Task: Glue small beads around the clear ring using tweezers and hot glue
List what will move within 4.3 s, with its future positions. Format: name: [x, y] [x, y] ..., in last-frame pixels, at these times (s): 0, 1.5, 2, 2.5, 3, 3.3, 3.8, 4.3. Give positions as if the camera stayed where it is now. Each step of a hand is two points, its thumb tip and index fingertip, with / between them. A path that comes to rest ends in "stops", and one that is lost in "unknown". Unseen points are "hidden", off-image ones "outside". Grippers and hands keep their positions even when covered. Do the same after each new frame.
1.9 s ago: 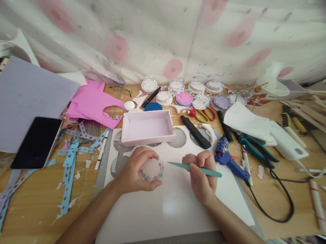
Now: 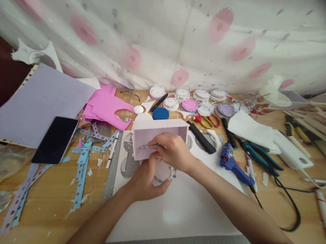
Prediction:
clear beaded ring: [165, 172] [165, 172] [165, 172] [164, 174] [161, 167] stops
teal tweezers: [153, 146] [184, 160] [184, 160] [192, 155] [198, 156] [198, 161] [170, 190] [160, 186]
pale pink box: [159, 138] [157, 132] stops
left hand: [167, 181]/[163, 157] [159, 159]/[161, 160] [160, 160]/[161, 161] [169, 185]/[167, 161] [156, 182]/[176, 156] [160, 165]/[162, 172] [168, 170]/[168, 192] [168, 170]/[162, 190]
right hand: [158, 144]/[150, 148] [183, 160]/[182, 159] [183, 159]/[182, 160] [193, 155]/[191, 155] [196, 155]/[196, 156] [201, 164]/[201, 165] [207, 189]/[195, 178] [236, 171]/[236, 161]

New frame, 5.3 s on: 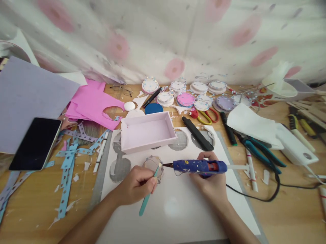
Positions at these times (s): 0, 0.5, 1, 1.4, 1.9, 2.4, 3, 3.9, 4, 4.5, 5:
clear beaded ring: [153, 169] [153, 169] [153, 169] [153, 169] [153, 169] [153, 169] [153, 169] [157, 163] [158, 163] [160, 165] [162, 169]
teal tweezers: [149, 192] [148, 192] [148, 192] [147, 193] [147, 194] [173, 216] [191, 206] [220, 193] [219, 192] [219, 190] [218, 189]
blue hot glue gun: [199, 166] [197, 168] [198, 167] [211, 168] [240, 164] [234, 164] stops
small pale yellow bead: [160, 165] [160, 165] [161, 165] [161, 166] [158, 157] [166, 166] [173, 166] [194, 156] stops
left hand: [156, 179]/[147, 195] [155, 179]/[145, 195] [154, 179]/[144, 194] [154, 180]/[145, 196] [154, 175]/[149, 198] [171, 184]/[174, 212] [177, 181]/[172, 208] [152, 156]/[149, 164] [153, 157]/[151, 163] [151, 175]/[149, 156] [169, 185]/[149, 157]
right hand: [189, 169]/[200, 162] [189, 168]/[199, 164] [189, 169]/[200, 164] [199, 164]/[211, 164] [240, 175]/[251, 167] [208, 197]/[216, 202] [186, 194]/[194, 217] [212, 178]/[220, 188] [212, 177]/[220, 187] [211, 176]/[220, 186] [211, 175]/[220, 185]

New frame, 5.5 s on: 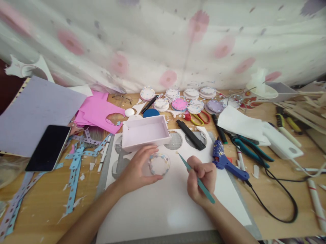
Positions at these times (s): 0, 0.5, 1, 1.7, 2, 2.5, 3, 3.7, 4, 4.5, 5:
teal tweezers: [197, 180] [178, 179] [173, 177] [171, 179] [171, 179] [171, 177] [171, 174] [171, 172] stops
small pale yellow bead: [177, 152] [156, 165] [152, 164] [151, 165] [151, 165] [151, 165] [152, 167] hidden hidden hidden hidden
left hand: [160, 176]/[159, 151] [161, 169]/[158, 148] [161, 170]/[159, 149] [160, 168]/[160, 151] [160, 168]/[160, 151] [162, 169]/[160, 151] [161, 170]/[160, 152] [163, 172]/[160, 152] [164, 174]/[160, 152] stops
right hand: [192, 168]/[199, 177] [173, 171]/[179, 176] [168, 172]/[173, 174] [165, 176]/[171, 175] [165, 177]/[171, 176] [167, 173]/[172, 175] [167, 168]/[172, 171] [169, 167]/[173, 169] stops

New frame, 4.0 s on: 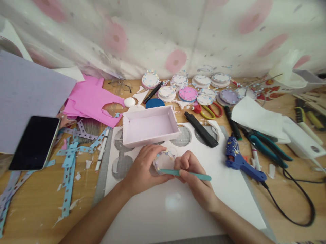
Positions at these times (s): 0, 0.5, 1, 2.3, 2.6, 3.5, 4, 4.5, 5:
clear beaded ring: [165, 163] [165, 164] [165, 164] [166, 165] [165, 173] [165, 178] stops
teal tweezers: [185, 174] [186, 176] [185, 176] [196, 178] [212, 175] hidden hidden [176, 146] [152, 146]
pale pink box: [150, 126] [150, 126] [150, 126] [150, 126] [150, 126] [151, 133] stops
left hand: [173, 175]/[167, 151] [173, 179]/[167, 152] [172, 177]/[167, 153] [173, 179]/[169, 152] [174, 190]/[166, 145] [163, 192]/[156, 150] [165, 195]/[155, 150] [164, 192]/[156, 151] [164, 192]/[156, 152]
right hand: [182, 169]/[187, 170] [182, 171]/[189, 171] [180, 170]/[188, 173] [190, 171]/[200, 173] [209, 169]/[215, 171] unknown

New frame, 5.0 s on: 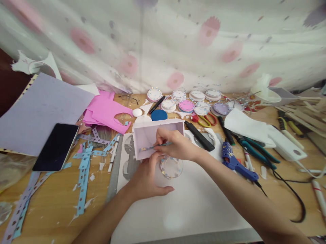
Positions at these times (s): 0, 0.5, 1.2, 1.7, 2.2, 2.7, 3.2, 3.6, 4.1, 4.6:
teal tweezers: [161, 146] [154, 146] [168, 143] [169, 144] [196, 154] [193, 156] [184, 162] [186, 162] [187, 159] [194, 154]
pale pink box: [158, 138] [159, 138] [159, 138] [159, 139] [158, 133] stops
small pale blue bead: hidden hidden hidden hidden hidden hidden [163, 155] [165, 155] [164, 153] [172, 146]
left hand: [170, 189]/[163, 154] [170, 189]/[163, 156] [170, 189]/[163, 154] [169, 189]/[164, 154] [170, 185]/[160, 145] [157, 146]/[165, 150] [163, 157]/[165, 153] [162, 157]/[166, 155] stops
right hand: [157, 148]/[164, 143] [152, 148]/[157, 143] [164, 145]/[176, 141] [165, 145]/[177, 141] [189, 152]/[208, 155] [187, 154]/[205, 158] [180, 162]/[198, 167] [180, 162]/[199, 165] [182, 158]/[201, 161] [190, 151]/[207, 156]

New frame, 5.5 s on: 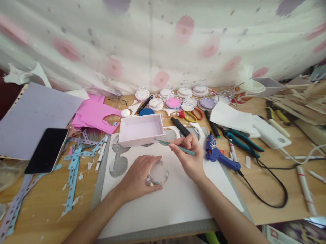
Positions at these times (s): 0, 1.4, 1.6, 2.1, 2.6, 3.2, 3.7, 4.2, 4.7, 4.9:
clear beaded ring: [158, 173] [154, 159] stops
teal tweezers: [177, 147] [131, 194] [128, 196] [132, 178] [137, 183] [137, 182] [136, 182] [134, 187] [141, 196] [154, 192]
blue hot glue gun: [218, 154] [218, 154] [216, 154] [231, 150] [177, 155] [177, 156] [176, 156] [207, 152] [215, 152] [214, 156]
small pale blue bead: [155, 139] [131, 161] [133, 163] [137, 151] [146, 160] [147, 162] [147, 161] [143, 161] [143, 157] [148, 157]
left hand: [160, 187]/[162, 157] [132, 171]/[133, 188] [131, 174]/[131, 191] [135, 161]/[134, 175] [142, 168]/[136, 182] [143, 169]/[134, 181] [144, 168]/[134, 182] [140, 170]/[133, 188] [141, 173]/[145, 191] [150, 169]/[152, 188]
right hand: [171, 144]/[188, 148] [212, 170]/[209, 163] [226, 163]/[226, 155] [209, 148]/[223, 149] [171, 159]/[178, 153] [173, 160]/[178, 152] [173, 160]/[179, 152] [198, 152]/[208, 150] [214, 163]/[216, 155] [167, 188]/[167, 184]

